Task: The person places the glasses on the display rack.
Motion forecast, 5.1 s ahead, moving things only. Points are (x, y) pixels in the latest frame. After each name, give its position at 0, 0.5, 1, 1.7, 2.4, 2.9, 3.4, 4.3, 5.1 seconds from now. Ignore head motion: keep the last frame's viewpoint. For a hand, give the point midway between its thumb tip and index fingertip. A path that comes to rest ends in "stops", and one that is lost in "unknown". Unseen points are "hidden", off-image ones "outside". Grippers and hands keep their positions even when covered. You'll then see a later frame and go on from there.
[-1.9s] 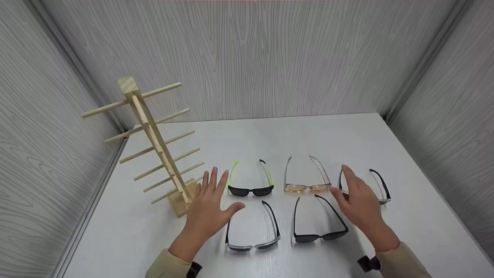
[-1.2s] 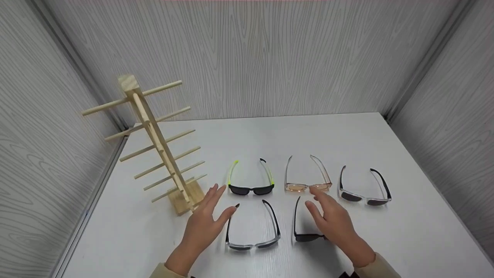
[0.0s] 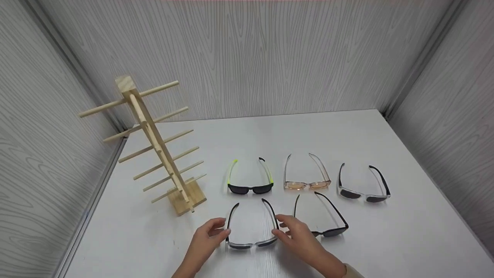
clear-framed sunglasses with purple lenses and black arms: (254, 245) (254, 245) (254, 244) (250, 243) (245, 235) (241, 232) (237, 228) (220, 224) (204, 220)
left hand: (225, 219) (228, 227) (228, 228) (225, 228) (218, 221) (212, 220) (206, 223) (188, 223) (174, 220)
right hand: (269, 220) (269, 224) (269, 225) (267, 223) (262, 213) (258, 207) (251, 202) (233, 195) (216, 191)

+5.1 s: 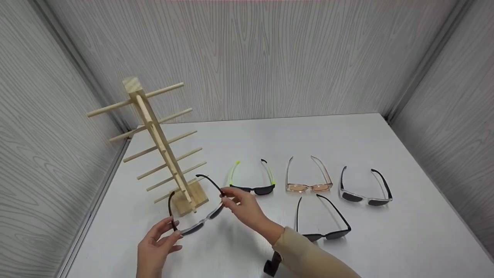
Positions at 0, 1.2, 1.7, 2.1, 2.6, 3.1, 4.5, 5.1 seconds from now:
clear-framed sunglasses with purple lenses and black arms: (205, 219) (193, 208) stops
left hand: (176, 220) (163, 203) (163, 202) (164, 202) (162, 202) (159, 207) (175, 210) (199, 202)
right hand: (218, 191) (205, 182) (205, 183) (206, 184) (209, 187) (216, 187) (247, 187) (263, 182)

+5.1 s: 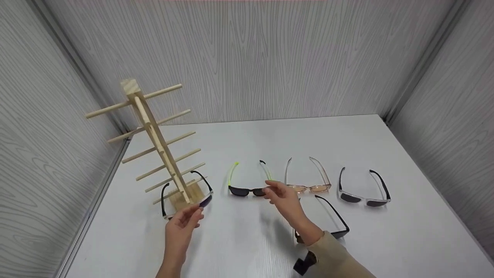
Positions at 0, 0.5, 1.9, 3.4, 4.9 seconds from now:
left hand: (197, 203) (210, 199) (250, 196) (290, 217) (296, 225)
right hand: (261, 182) (278, 178) (335, 183) (346, 216) (341, 220)

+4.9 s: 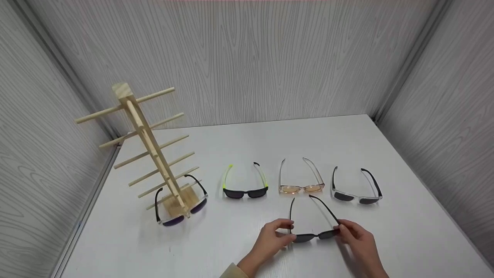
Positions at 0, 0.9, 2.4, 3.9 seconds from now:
all-black sunglasses: (316, 236) (311, 230) (291, 213) (264, 207)
left hand: (292, 225) (285, 219) (265, 206) (237, 205)
right hand: (335, 219) (330, 214) (312, 198) (282, 188)

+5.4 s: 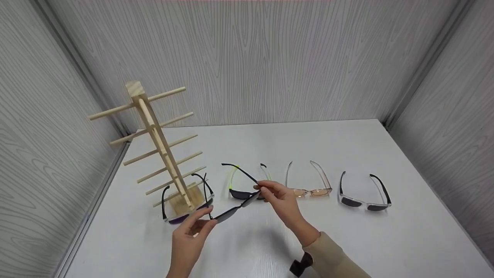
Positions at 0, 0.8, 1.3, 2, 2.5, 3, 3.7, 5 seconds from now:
all-black sunglasses: (239, 207) (223, 202) (213, 199) (199, 197) (187, 197) stops
left hand: (212, 210) (196, 213) (187, 213) (169, 203) (158, 196) (160, 198) (153, 202) (181, 218)
right hand: (256, 183) (234, 175) (223, 172) (212, 171) (206, 175) (207, 179) (212, 180) (233, 194)

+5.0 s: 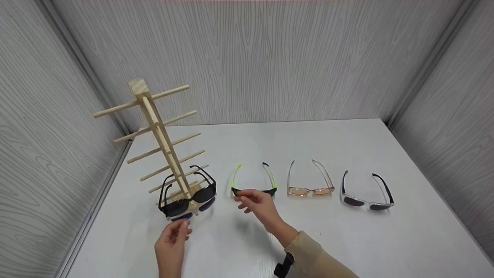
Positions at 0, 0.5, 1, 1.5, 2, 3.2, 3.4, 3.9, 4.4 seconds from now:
left hand: (184, 216) (205, 215) (223, 211) (232, 206) (234, 199) (232, 189) (232, 187) stops
right hand: (236, 192) (248, 195) (259, 195) (269, 192) (276, 190) (274, 186) stops

